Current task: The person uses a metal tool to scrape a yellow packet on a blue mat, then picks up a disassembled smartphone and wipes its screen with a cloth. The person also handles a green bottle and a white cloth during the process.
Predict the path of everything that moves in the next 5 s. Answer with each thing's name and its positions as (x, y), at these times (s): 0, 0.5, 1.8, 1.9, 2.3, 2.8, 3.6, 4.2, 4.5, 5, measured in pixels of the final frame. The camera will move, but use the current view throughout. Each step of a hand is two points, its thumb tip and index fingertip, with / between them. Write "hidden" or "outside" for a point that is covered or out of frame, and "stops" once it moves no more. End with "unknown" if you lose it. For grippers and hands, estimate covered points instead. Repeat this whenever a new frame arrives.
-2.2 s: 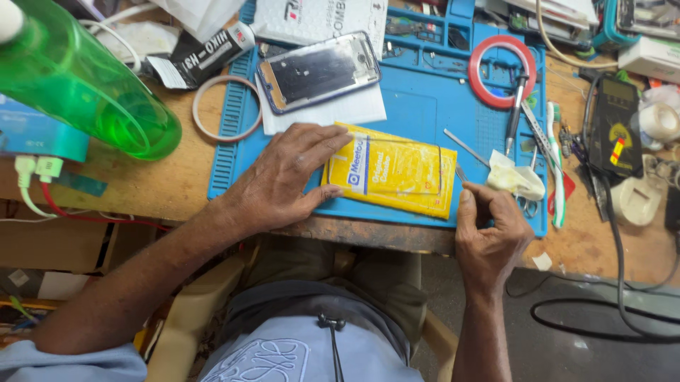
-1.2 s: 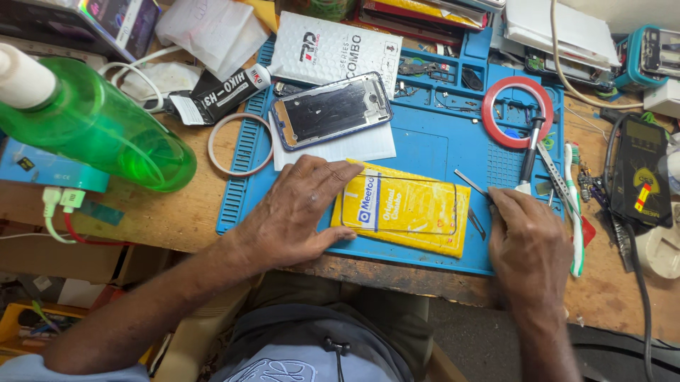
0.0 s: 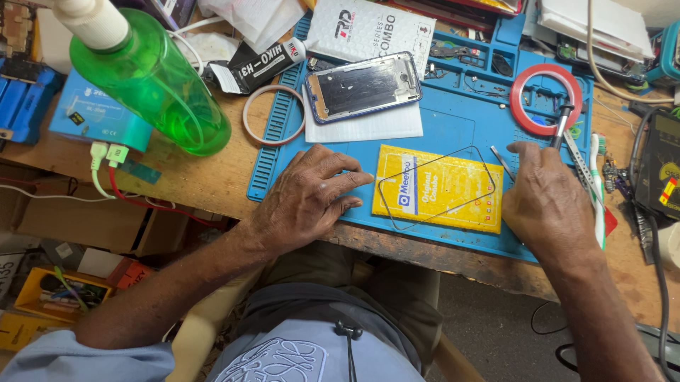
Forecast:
disassembled smartphone body: (363, 87) (363, 87) (363, 87) (363, 87) (363, 87) (363, 87) (381, 70) (435, 173) (444, 181) (450, 178)
thin black phone bezel: (437, 189) (437, 189) (437, 189) (437, 189) (455, 189) (460, 220) (460, 220) (460, 220) (450, 209) (483, 205)
crumpled white cloth: (549, 187) (549, 187) (432, 269) (460, 250) (567, 248) (533, 241) (549, 210) (533, 213) stops
left hand: (356, 208)/(368, 178) (368, 218)/(383, 165) (395, 270)/(414, 261) (399, 268)/(418, 236) (401, 218)/(417, 165) (364, 177)/(366, 117) (341, 67)/(351, 26) (397, 142)/(410, 127) (413, 161)/(425, 150) (426, 164)/(428, 161)
right hand: (526, 186)/(521, 150) (579, 176)/(584, 144) (438, 263)/(441, 242) (494, 255)/(495, 239) (564, 266)/(590, 249) (552, 229)/(554, 211) (570, 202)/(570, 196) (610, 222)/(609, 219) (578, 212)/(578, 209) (560, 212)/(564, 200)

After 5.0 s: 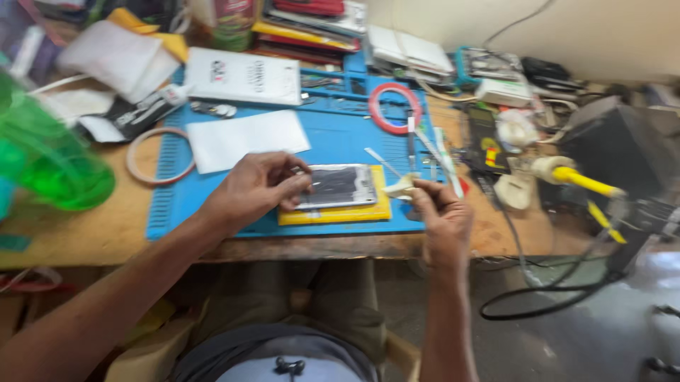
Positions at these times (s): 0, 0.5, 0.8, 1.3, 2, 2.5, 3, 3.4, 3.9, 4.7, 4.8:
disassembled smartphone body: (335, 187) (323, 191) (323, 191) (323, 191) (314, 180) (315, 181) (321, 148) (334, 159) (324, 158) stops
thin black phone bezel: (335, 189) (351, 170) (277, 160) (251, 137) hidden hidden hidden hidden hidden hidden hidden
left hand: (308, 179)/(311, 177) (375, 121)/(355, 105) (311, 102)/(310, 114) (264, 155)/(277, 157) (263, 211)/(256, 157) (268, 213)/(260, 157) (277, 150)/(268, 115) (305, 121)/(318, 108) (301, 104)/(319, 102) (291, 103)/(311, 103) (290, 102)/(310, 104)
right hand: (421, 191)/(420, 182) (422, 112)/(419, 110) (356, 189)/(388, 115) (334, 192)/(319, 135) (343, 201)/(308, 149) (337, 207)/(307, 152) (334, 175)/(334, 112) (335, 124)/(343, 94) (337, 105)/(333, 96) (336, 110)/(332, 104) (336, 110)/(332, 103)

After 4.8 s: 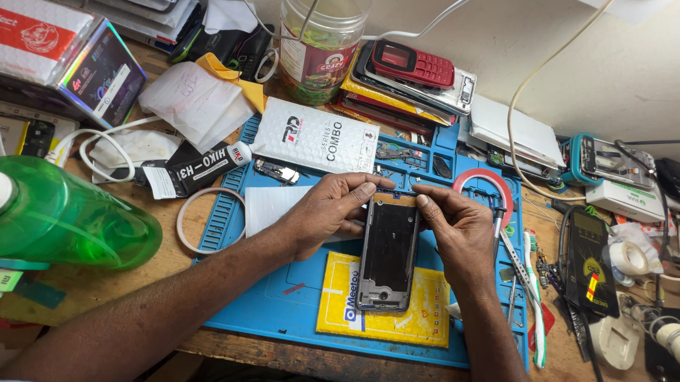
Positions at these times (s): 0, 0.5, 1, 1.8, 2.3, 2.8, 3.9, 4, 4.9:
disassembled smartphone body: (388, 250) (386, 251) (386, 254) (382, 261) (380, 264) (376, 267) (368, 266) (368, 266) (369, 244)
left hand: (372, 186)/(393, 188) (370, 190)/(389, 189) (369, 191)/(387, 191) (373, 192)/(380, 204) (377, 200)/(377, 206) (381, 204)/(376, 209) (375, 203)/(372, 208) (376, 203)/(372, 207) (365, 184)/(367, 190)
right hand: (420, 203)/(417, 191) (418, 203)/(414, 192) (415, 203)/(414, 193) (408, 206)/(406, 201) (401, 210)/(402, 203) (395, 211)/(396, 206) (404, 209)/(393, 204) (404, 209)/(395, 202) (396, 221)/(394, 198)

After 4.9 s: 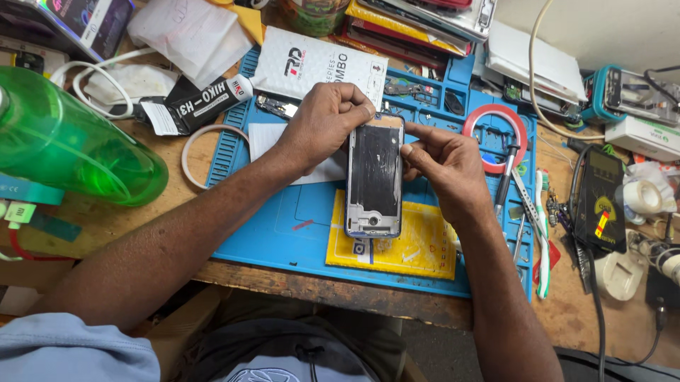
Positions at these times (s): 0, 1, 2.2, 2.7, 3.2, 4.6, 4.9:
disassembled smartphone body: (375, 176) (410, 96) (421, 81) (421, 89) (407, 107) (376, 181) (372, 191)
left hand: (372, 111)/(373, 118) (386, 122)/(382, 135) (389, 147)/(386, 145) (382, 137)/(379, 149) (376, 115)/(378, 122) (374, 112)/(377, 122) (375, 113)/(373, 130)
right hand: (404, 150)/(402, 128) (430, 145)/(426, 124) (407, 157)/(427, 114) (406, 161)/(423, 119) (400, 174)/(410, 131) (430, 134)/(417, 144) (421, 140)/(412, 152)

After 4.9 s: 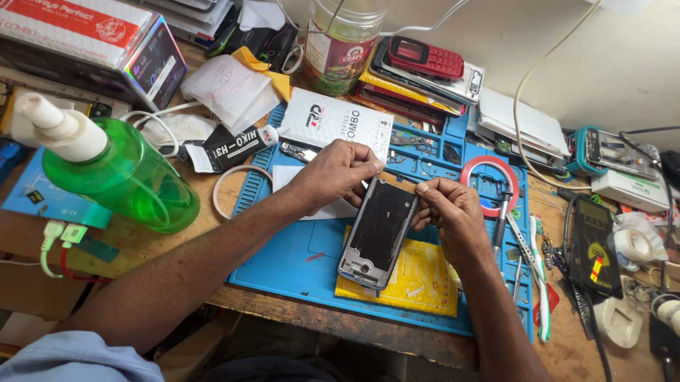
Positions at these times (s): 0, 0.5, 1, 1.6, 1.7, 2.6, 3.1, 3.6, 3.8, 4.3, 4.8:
disassembled smartphone body: (379, 232) (375, 244) (374, 253) (373, 254) (373, 253) (376, 247) (371, 248) (379, 248) (382, 243) (389, 239) (373, 240)
left hand: (382, 164)/(380, 178) (385, 179)/(383, 189) (385, 187)/(376, 203) (388, 189)/(380, 203) (387, 189)/(382, 202) (386, 184)/(380, 199) (388, 187)/(380, 199) (380, 182)/(381, 196) (378, 178)/(384, 193) (364, 162)/(374, 165) (395, 178)/(389, 197)
right hand: (423, 187)/(416, 197) (404, 192)/(401, 199) (396, 195)/(393, 204) (394, 197)/(394, 205) (395, 195)/(395, 204) (406, 189)/(405, 203) (408, 191)/(405, 205) (413, 194)/(410, 205) (417, 191)/(411, 202) (426, 189)/(419, 197) (408, 188)/(401, 195)

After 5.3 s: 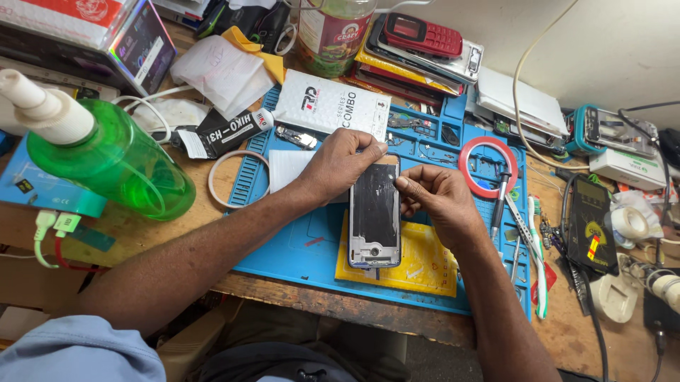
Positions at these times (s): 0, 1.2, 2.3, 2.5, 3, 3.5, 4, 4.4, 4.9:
disassembled smartphone body: (374, 211) (371, 216) (386, 240) (385, 236) (377, 243) (385, 245) (397, 248) (401, 252) (399, 248)
left hand: (386, 143)/(374, 170) (383, 159)/(379, 173) (374, 196)/(374, 196) (374, 193)/(375, 193) (383, 193)/(383, 190) (394, 204)/(390, 197) (402, 217)/(405, 213) (411, 220)/(411, 213) (402, 282)/(429, 251)
right hand: (400, 178)/(395, 185) (393, 207)/(388, 191) (419, 248)/(418, 229) (414, 251)/(417, 228) (411, 249)/(414, 239) (414, 243)/(420, 243) (435, 261)/(443, 249) (427, 283)/(437, 266) (426, 290)/(435, 273)

